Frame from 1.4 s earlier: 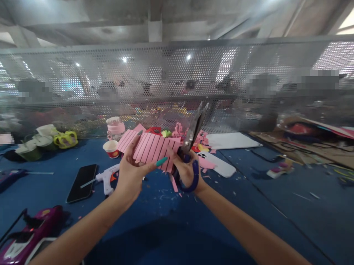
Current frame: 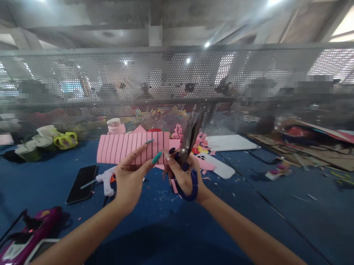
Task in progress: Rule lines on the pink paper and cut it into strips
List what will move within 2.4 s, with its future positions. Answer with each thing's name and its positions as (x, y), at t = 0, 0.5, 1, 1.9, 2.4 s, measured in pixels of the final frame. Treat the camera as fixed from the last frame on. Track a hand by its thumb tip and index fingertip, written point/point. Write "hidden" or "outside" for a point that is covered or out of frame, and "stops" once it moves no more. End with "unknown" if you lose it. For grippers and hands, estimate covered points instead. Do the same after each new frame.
lined pink paper: (133, 148) (121, 144) (120, 144) (123, 146) (122, 147)
blue-handled scissors: (185, 156) (183, 162) (162, 183) stops
left hand: (156, 159)/(145, 144) (148, 151)/(135, 135) (147, 151)/(133, 134) (150, 153)/(138, 137) (150, 153)/(138, 138)
right hand: (163, 155)/(169, 165) (167, 158)/(168, 170) (149, 179)/(154, 187) stops

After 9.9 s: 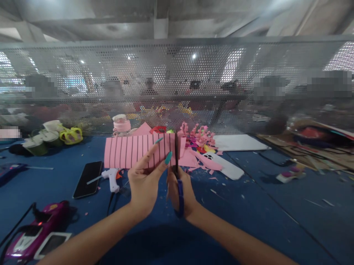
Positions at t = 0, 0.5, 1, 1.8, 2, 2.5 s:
lined pink paper: (142, 151) (143, 152) (139, 149) (141, 147) (133, 144) (128, 141)
blue-handled scissors: hidden hidden (183, 166) (199, 161) (196, 160) (169, 179)
left hand: (169, 158)/(157, 141) (172, 159)/(158, 142) (166, 156)/(154, 139) (167, 157)/(161, 143) (160, 151)/(151, 137) (156, 147)/(146, 133)

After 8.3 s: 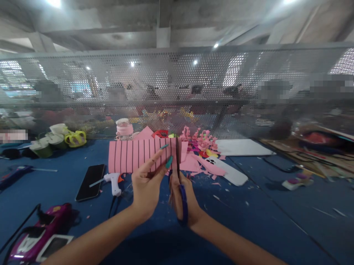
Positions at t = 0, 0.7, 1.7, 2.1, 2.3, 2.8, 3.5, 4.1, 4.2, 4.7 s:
lined pink paper: (144, 155) (141, 154) (149, 153) (150, 158) stops
blue-handled scissors: hidden (181, 177) (204, 162) (200, 162) (200, 162) (202, 169) (204, 174) stops
narrow pink paper strip: hidden hidden (168, 174) (168, 174) (166, 171) (166, 175) (176, 186) (175, 185) (174, 185) (172, 182)
left hand: (168, 164)/(163, 148) (168, 161)/(161, 146) (148, 162)/(146, 143) (166, 180)/(170, 167) (160, 177)/(166, 166) (168, 175)/(160, 162) (179, 198)/(169, 180) (177, 195)/(162, 181) (176, 194)/(163, 182) (176, 189)/(166, 183)

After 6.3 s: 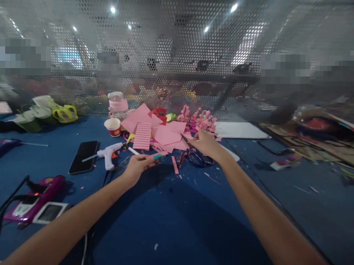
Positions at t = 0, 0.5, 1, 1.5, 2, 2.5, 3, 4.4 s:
blue-handled scissors: (195, 152) (195, 152) (191, 154) (184, 158) (188, 164) (185, 172) (186, 174) (187, 174)
narrow pink paper strip: (159, 155) (158, 155) (155, 155) (152, 159) (159, 169) (161, 172) stops
left hand: (159, 158)/(156, 158) (158, 160)/(155, 158) (153, 160)/(153, 157) (150, 163)/(153, 161) (157, 173)/(159, 172) (158, 177)/(162, 173) stops
right hand: (183, 139)/(189, 143) (193, 154)/(200, 144) unknown

